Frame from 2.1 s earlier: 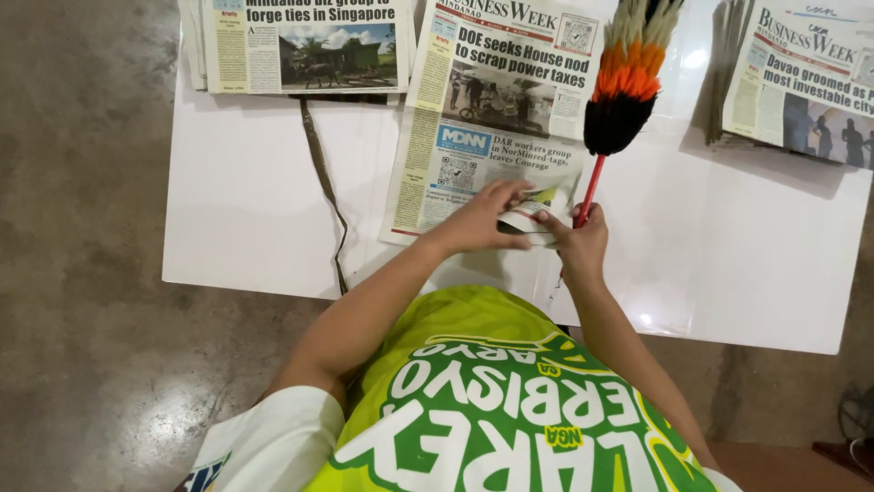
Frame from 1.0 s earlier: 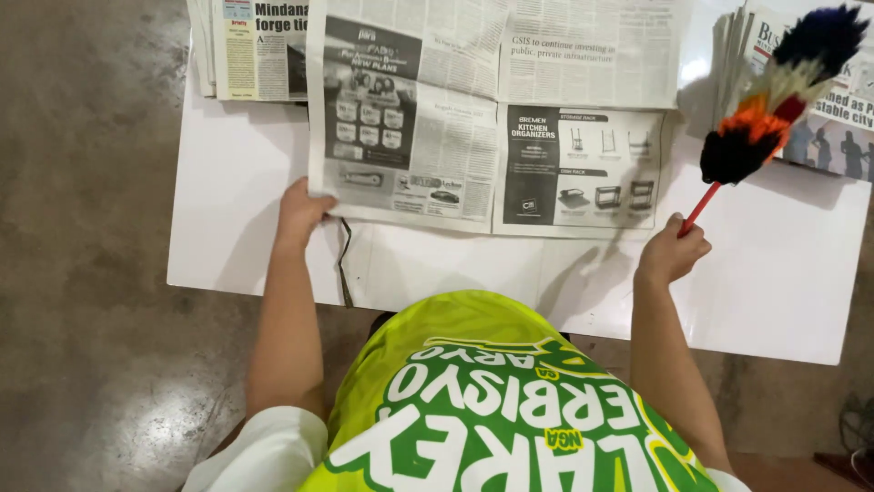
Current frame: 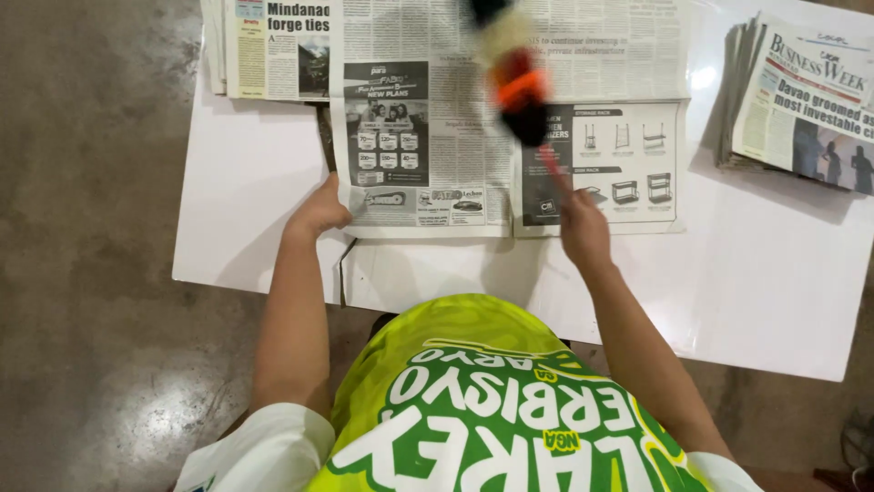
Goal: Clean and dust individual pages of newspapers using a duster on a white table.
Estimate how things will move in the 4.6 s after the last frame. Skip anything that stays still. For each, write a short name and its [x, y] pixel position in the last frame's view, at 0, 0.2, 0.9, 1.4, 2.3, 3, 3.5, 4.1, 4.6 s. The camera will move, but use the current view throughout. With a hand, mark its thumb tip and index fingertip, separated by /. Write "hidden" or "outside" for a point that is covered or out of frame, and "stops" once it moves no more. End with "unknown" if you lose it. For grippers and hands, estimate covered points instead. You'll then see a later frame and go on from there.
multicolored feather duster with red handle: [519, 85] [558, 84] [627, 131] [697, 112] [749, 122] [676, 127] [690, 103] [501, 65] [601, 122]
newspaper headlined 'DOE seeks House nod': [508, 109] [513, 107] [519, 106] [511, 113] [508, 112] [507, 110] [508, 110] [460, 130] [467, 128]
left hand: [347, 222]/[346, 186] [348, 230]/[347, 193] [369, 189]/[351, 176] [357, 188]/[337, 176] [360, 164]/[357, 157] [438, 222]/[435, 202] [440, 221]/[437, 201] [504, 153]/[467, 108] [295, 145]/[276, 150]
right hand: [562, 206]/[559, 201] [590, 205]/[583, 193] [641, 240]/[643, 220] [637, 230]/[661, 235] [658, 247]/[674, 250] [605, 228]/[625, 241] [610, 234]/[626, 239] [487, 243]/[523, 244] [585, 230]/[570, 239]

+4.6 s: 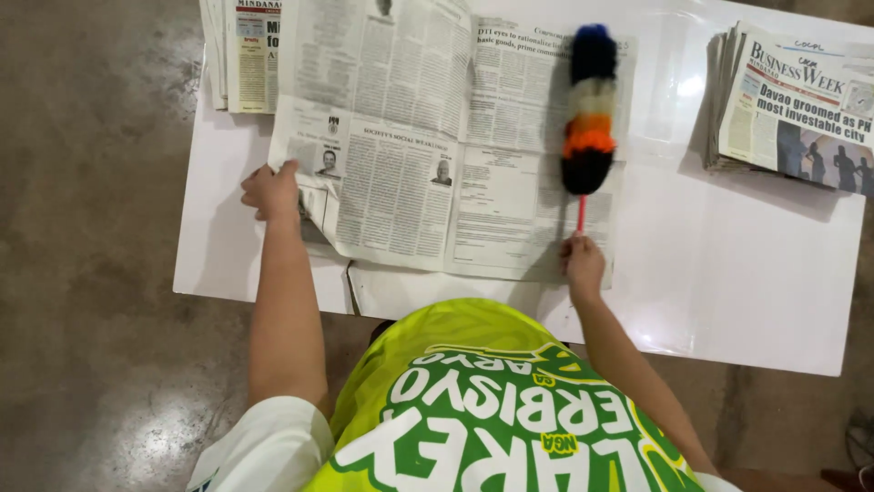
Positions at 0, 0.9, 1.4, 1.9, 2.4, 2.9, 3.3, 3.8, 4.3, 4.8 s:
multicolored feather duster with red handle: [589, 133] [600, 116] [457, 141] [449, 220] [649, 103] [699, 122] [712, 110] [692, 24] [724, 55] [799, 123]
newspaper headlined 'DOE seeks House nod': [460, 141] [534, 140] [534, 142] [521, 136] [504, 133] [491, 147] [493, 136] [482, 151] [462, 155] [518, 135]
left hand: [293, 161]/[274, 166] [376, 198]/[364, 199] [382, 178]/[377, 189] [361, 181]/[340, 174] [348, 193]/[330, 181] [335, 200]/[343, 201] [342, 174]/[331, 151] [518, 176]/[512, 147] [462, 148]/[455, 120] [342, 177]/[330, 181]
right hand: [577, 237]/[564, 246] [625, 229]/[623, 206] [556, 216]/[540, 189] [549, 280]/[537, 261] [640, 223]/[651, 205] [626, 227]/[652, 235] [651, 235]/[658, 238] [571, 193]/[610, 204] [597, 202]/[623, 221] [681, 230]/[691, 253]

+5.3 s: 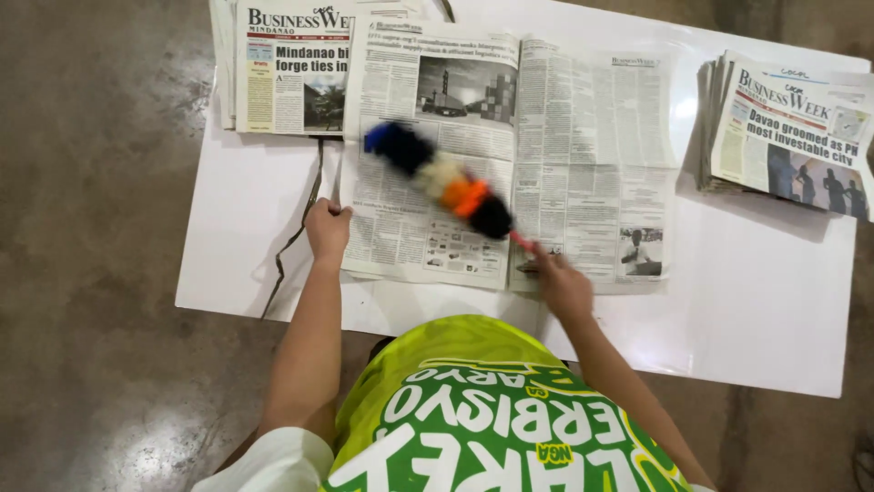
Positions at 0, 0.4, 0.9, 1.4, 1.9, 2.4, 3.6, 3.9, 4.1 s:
multicolored feather duster with red handle: [460, 194] [636, 125] [674, 179] [613, 131] [769, 137] [535, 164] [596, 209] [663, 175] [791, 135]
newspaper headlined 'DOE seeks House nod': [512, 161] [513, 165] [497, 164] [471, 179] [561, 190] [531, 190] [538, 162] [571, 130] [667, 66]
left hand: [351, 212]/[339, 215] [356, 210]/[331, 203] [331, 178]/[324, 164] [368, 202]/[365, 174] [467, 271]/[480, 230] [441, 248]/[459, 223] [489, 189]/[481, 154] [523, 140]/[524, 127] [596, 111]/[611, 111]
right hand: [544, 265]/[532, 241] [626, 245]/[633, 214] [650, 284]/[662, 261] [598, 237]/[608, 213] [682, 246]/[694, 236] [596, 256]/[590, 230] [642, 308]/[644, 286] [679, 285]/[686, 268] [741, 261]/[747, 243]

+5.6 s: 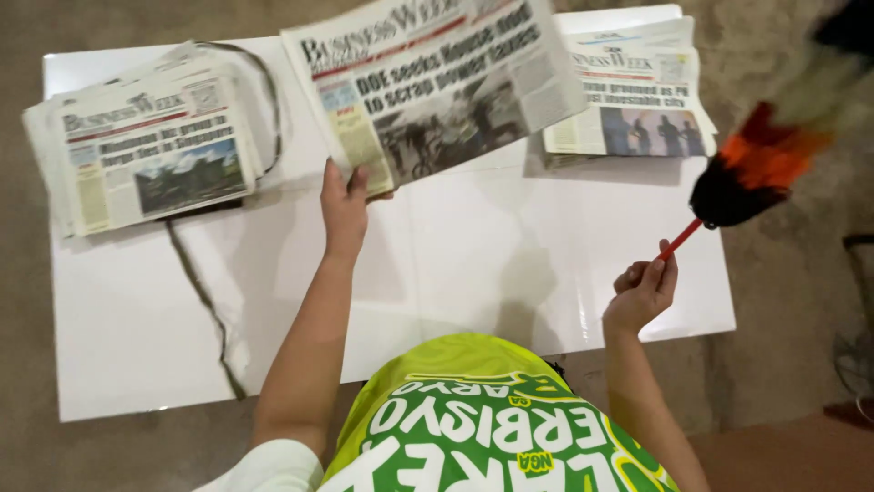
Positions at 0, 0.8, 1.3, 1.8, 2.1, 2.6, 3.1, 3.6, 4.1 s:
multicolored feather duster with red handle: [765, 150] [697, 137] [705, 163] [418, 174] [394, 177] [436, 171] [419, 185] [434, 178] [419, 172]
newspaper headlined 'DOE seeks House nod': [434, 85] [615, 93] [623, 95] stops
newspaper headlined 'Mindanao biz group': [154, 150] [154, 150] [154, 150] [154, 150] [171, 145] [279, 204] [343, 226] [353, 218] [344, 218]
left hand: [374, 169]/[354, 146] [566, 140]/[548, 134] [452, 167]/[448, 155] [263, 225]/[275, 222] [220, 211]/[223, 203] [286, 253]/[256, 214] [285, 273]/[276, 257] [264, 246]/[246, 235] [229, 238]/[220, 230]
right hand: [666, 260]/[668, 242] [692, 245]/[691, 234] [609, 244]/[607, 268] [444, 270]/[450, 282] [423, 266]/[426, 280] [440, 271]/[424, 275] [477, 269]/[474, 252] [461, 273]/[466, 267] [444, 269]/[440, 265]

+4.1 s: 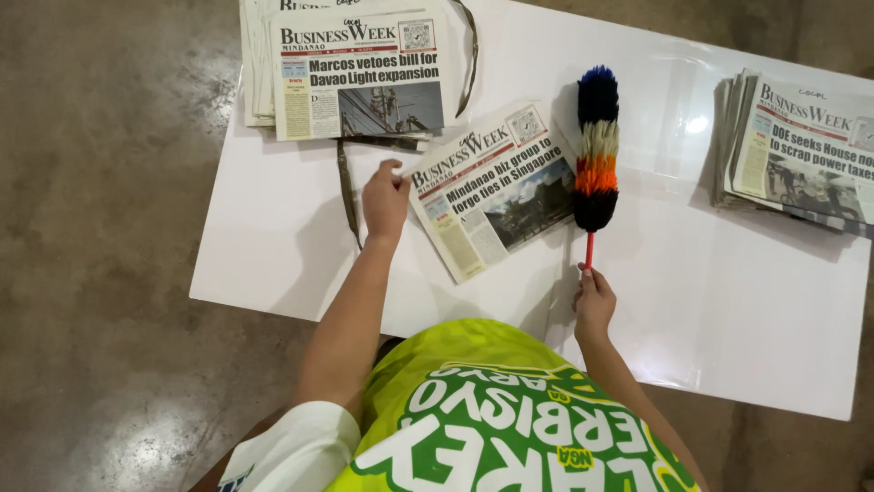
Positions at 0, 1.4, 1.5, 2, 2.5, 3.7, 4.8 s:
multicolored feather duster with red handle: [597, 171] [658, 179] [563, 213] [691, 193] [830, 167] [569, 148] [701, 191]
newspaper headlined 'Mindanao biz group': [494, 191] [530, 208] [546, 214] [555, 218] [657, 129] [544, 167] [544, 168]
left hand: [407, 180]/[400, 170] [484, 231]/[477, 214] [455, 212]/[453, 197] [464, 191]/[455, 183] [519, 171]/[526, 153] [463, 257]/[462, 257] [469, 264]/[464, 260]
right hand: [589, 271]/[582, 265] [639, 284]/[649, 267] [606, 307]/[607, 289] [663, 296]/[671, 287] [712, 269]/[710, 256] [604, 245]/[605, 229] [609, 278]/[621, 283]

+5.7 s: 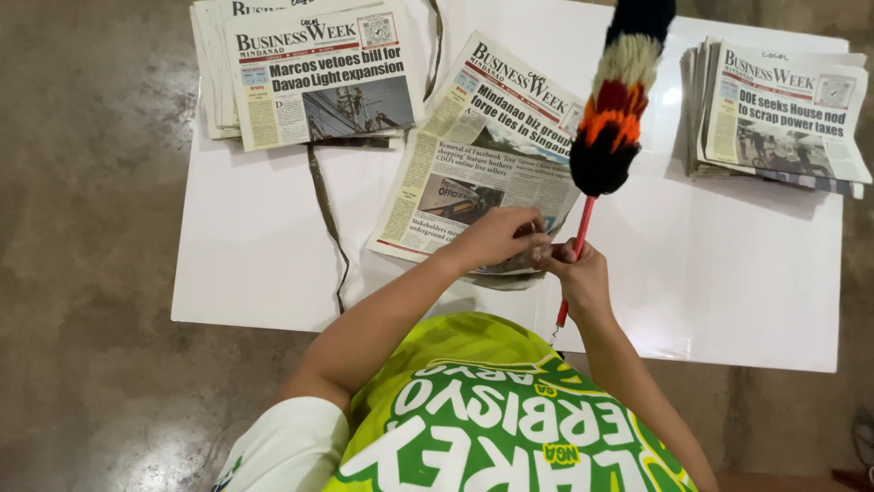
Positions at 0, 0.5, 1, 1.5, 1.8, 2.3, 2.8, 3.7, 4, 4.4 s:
multicolored feather duster with red handle: [612, 116] [776, 122] [729, 104] [570, 153] [536, 122] [628, 145] [668, 150] [686, 121] [688, 113] [758, 87]
newspaper headlined 'Mindanao biz group': [485, 161] [537, 186] [493, 152] [493, 168] [495, 168] [504, 161] [499, 158] [495, 151] [490, 149] [514, 155]
left hand: [547, 239]/[543, 232] [466, 163]/[473, 151] [349, 250]/[347, 242] [358, 253]/[344, 249] [370, 216]/[359, 198] [370, 212]/[367, 193] [368, 218]/[360, 190] [350, 197]/[347, 173] [349, 178]/[329, 147] [398, 203]/[388, 176]
right hand: [532, 262]/[569, 265] [630, 227]/[658, 245] [643, 216]/[642, 231] [626, 237]/[619, 213] [563, 240]/[558, 241] [609, 262]/[603, 262] [659, 254]/[662, 232] [646, 229]/[664, 244] [646, 244]/[653, 247] [713, 215]/[708, 220]

